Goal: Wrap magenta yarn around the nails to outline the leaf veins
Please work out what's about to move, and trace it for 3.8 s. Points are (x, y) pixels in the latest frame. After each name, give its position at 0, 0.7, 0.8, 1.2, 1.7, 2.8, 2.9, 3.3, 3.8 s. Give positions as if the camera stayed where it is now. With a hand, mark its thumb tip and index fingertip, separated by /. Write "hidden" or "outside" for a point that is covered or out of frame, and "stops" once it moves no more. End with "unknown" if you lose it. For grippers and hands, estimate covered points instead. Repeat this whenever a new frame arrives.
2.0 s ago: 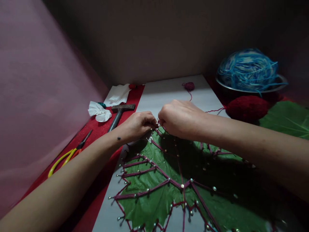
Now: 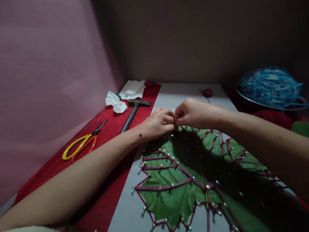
magenta yarn strand: (175, 120) (176, 121) (177, 121) (173, 121) (173, 122) (177, 129) (177, 129) (178, 128) (176, 126)
left hand: (175, 127)/(176, 132) (174, 123)/(174, 128) (173, 123)/(172, 128) (170, 123)/(169, 128) (168, 120)/(168, 125) (172, 123)/(173, 127) (172, 123)/(173, 127) (168, 124)/(172, 124) (167, 124)/(172, 127)
right hand: (178, 122)/(179, 127) (179, 122)/(176, 119) (186, 124)/(179, 123) (179, 125)/(175, 127) (180, 123)/(176, 127) (188, 133)/(182, 137) (188, 133)/(182, 137) (188, 132)/(182, 135) (185, 127)/(180, 132)

